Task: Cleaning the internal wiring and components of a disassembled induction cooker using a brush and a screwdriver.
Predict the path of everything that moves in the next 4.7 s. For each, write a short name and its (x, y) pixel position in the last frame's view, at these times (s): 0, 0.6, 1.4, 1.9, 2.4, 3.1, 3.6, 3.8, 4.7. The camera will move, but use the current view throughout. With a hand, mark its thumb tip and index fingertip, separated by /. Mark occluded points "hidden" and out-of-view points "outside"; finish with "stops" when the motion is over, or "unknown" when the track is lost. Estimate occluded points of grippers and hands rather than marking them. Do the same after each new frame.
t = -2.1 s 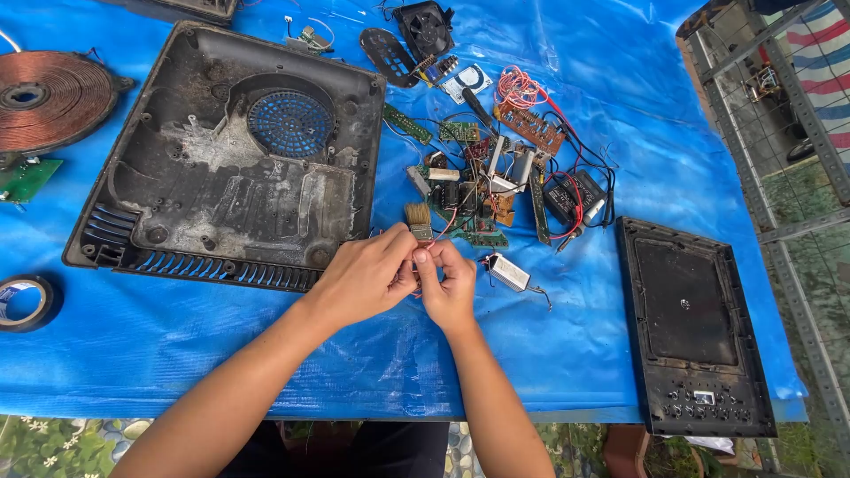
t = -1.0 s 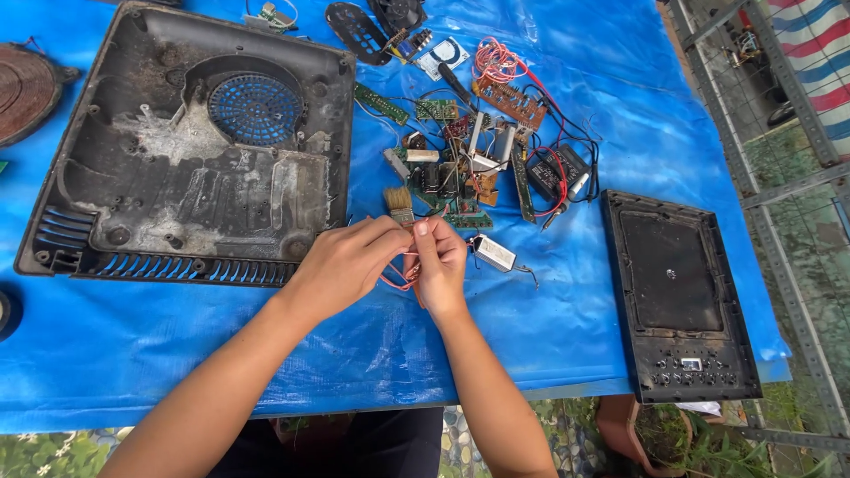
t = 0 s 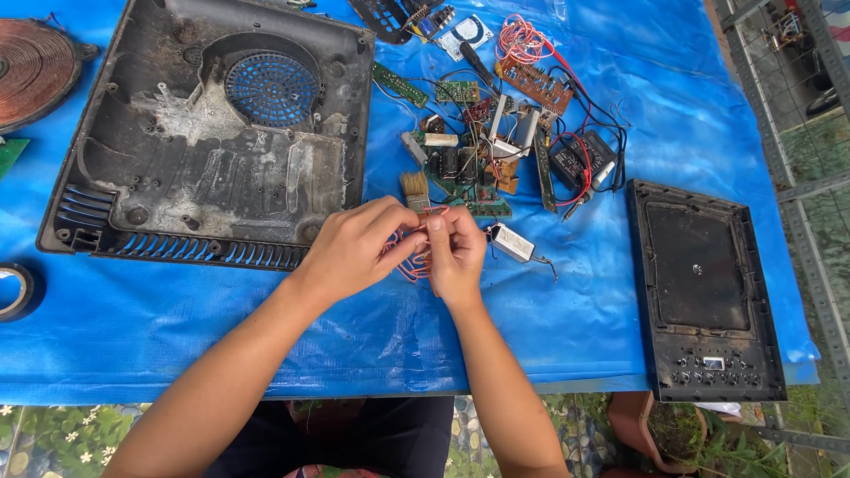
left hand: (419, 230)/(414, 230) (408, 228)/(409, 230) (391, 226)/(396, 239) (395, 228)/(399, 236) (406, 224)/(409, 233) (396, 232)/(398, 235) (385, 209)/(378, 234) (411, 224)/(424, 219) (429, 249)/(449, 217)
right hand: (433, 216)/(425, 228) (428, 218)/(418, 226) (409, 222)/(409, 230) (414, 222)/(409, 227) (432, 221)/(422, 227) (425, 219)/(419, 233) (457, 217)/(435, 231) (454, 214)/(434, 233) (444, 216)/(431, 241)

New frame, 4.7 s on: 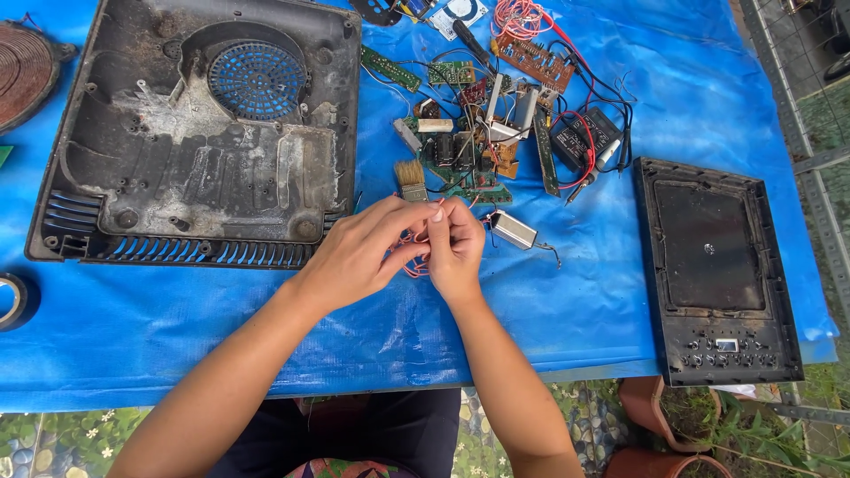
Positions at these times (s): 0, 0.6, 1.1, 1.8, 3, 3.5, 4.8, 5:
pink and white wire bundle: (416, 254) (419, 254) (417, 255) (414, 255) (407, 247) (399, 230) (359, 198) (366, 201)
left hand: (423, 242)/(440, 208) (432, 242)/(445, 205) (431, 243)/(443, 215) (421, 241)/(434, 219) (407, 227)/(407, 242) (385, 230)/(390, 237) (336, 160)/(347, 159) (352, 169)/(362, 169)
right hand: (438, 206)/(426, 233) (446, 205)/(431, 233) (443, 203)/(432, 233) (442, 203)/(431, 233) (423, 215)/(417, 230) (519, 152)/(490, 179) (350, 296)/(341, 282) (362, 295)/(340, 281)

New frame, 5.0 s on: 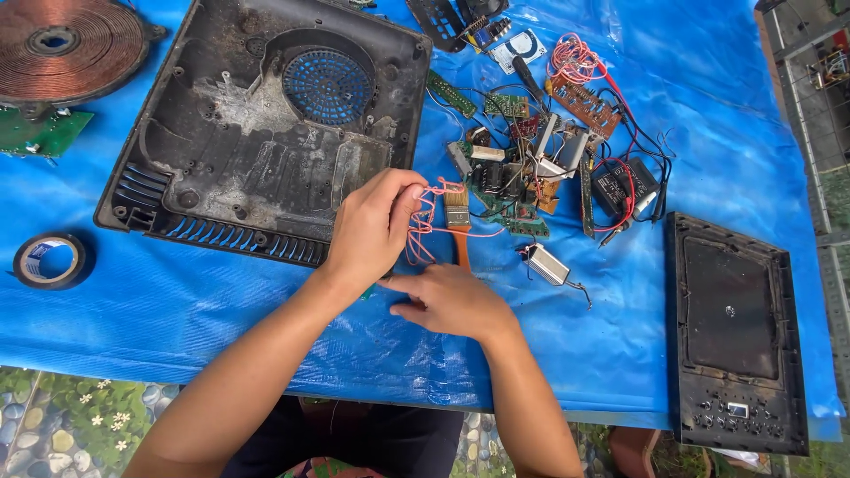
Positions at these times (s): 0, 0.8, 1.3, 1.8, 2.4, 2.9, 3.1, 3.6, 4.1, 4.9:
pink and white wire bundle: (425, 219) (442, 234) (440, 236) (440, 236) (443, 233) (440, 214) (441, 220) (435, 227) (453, 231) (445, 234)
teal tester screwdriver: (368, 291) (544, 252) (476, 254) (476, 251) (479, 256) (461, 291) (453, 308) stops
left hand: (417, 187)/(426, 188) (442, 259)/(439, 265) (435, 268)/(426, 269) (430, 270)/(428, 269) (430, 270)/(427, 268) (424, 251)/(428, 242) (427, 222)/(436, 219) (425, 204)/(436, 204) (451, 235)/(460, 234) (449, 231)/(453, 234)
right hand: (399, 307)/(380, 289) (588, 231)/(571, 226) (499, 231)/(479, 233) (485, 237)/(466, 238) (491, 245)/(474, 241) (432, 271)/(429, 257) (438, 282)/(433, 257) (502, 229)/(482, 233) (472, 222)/(456, 217) (463, 226)/(455, 219)

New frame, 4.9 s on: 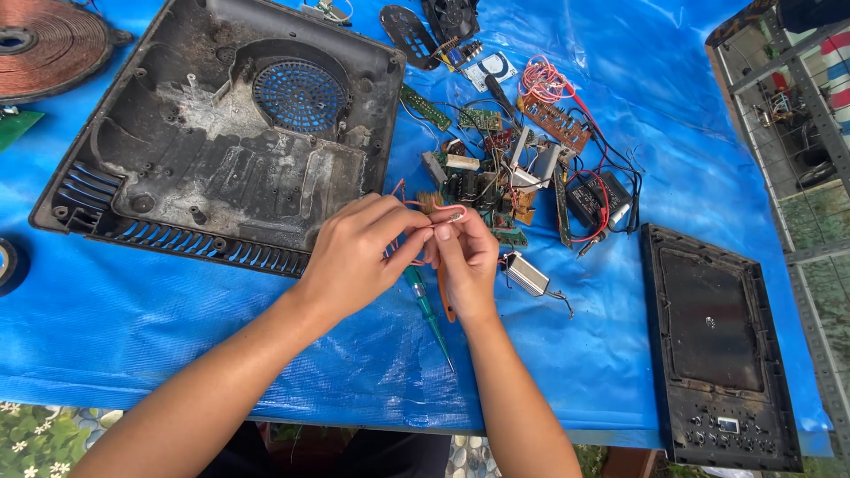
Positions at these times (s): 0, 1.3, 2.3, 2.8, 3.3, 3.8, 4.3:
left hand: (425, 225)/(429, 227) (410, 227)/(410, 233) (416, 228)/(411, 231) (420, 229)/(415, 231) (421, 230)/(417, 232) (417, 225)/(421, 230) (410, 227)/(407, 240)
right hand: (440, 225)/(432, 218) (432, 233)/(421, 232) (435, 234)/(426, 235) (436, 234)/(427, 234) (436, 234)/(428, 236) (434, 226)/(427, 222) (430, 233)/(419, 234)

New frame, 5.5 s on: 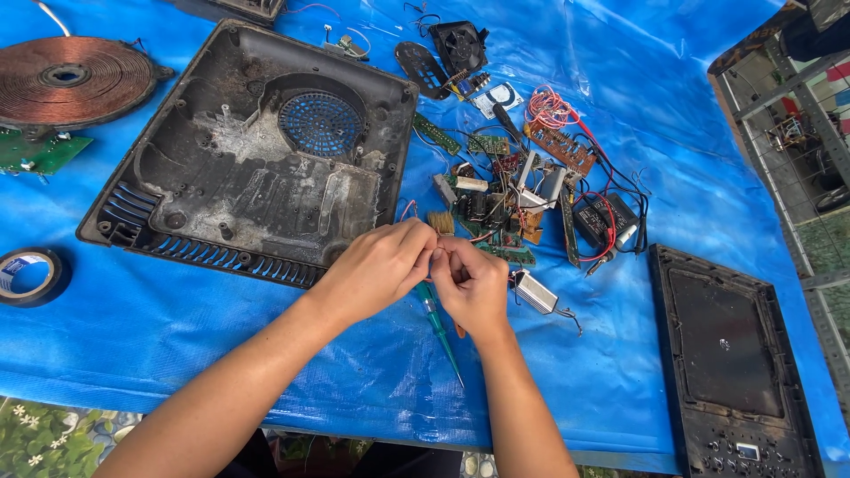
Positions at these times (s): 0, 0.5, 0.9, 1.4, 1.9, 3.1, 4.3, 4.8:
left hand: (427, 245)/(421, 258) (427, 245)/(424, 253) (431, 235)/(437, 218) (432, 240)/(442, 237) (412, 251)/(400, 264) (411, 257)/(403, 267) (417, 261)/(424, 268) (426, 260)/(434, 267)
right hand: (441, 251)/(430, 251) (445, 247)/(431, 240) (457, 236)/(438, 244) (459, 237)/(446, 243) (437, 248)/(439, 263) (434, 247)/(431, 258) (437, 252)/(429, 255) (441, 250)/(431, 253)

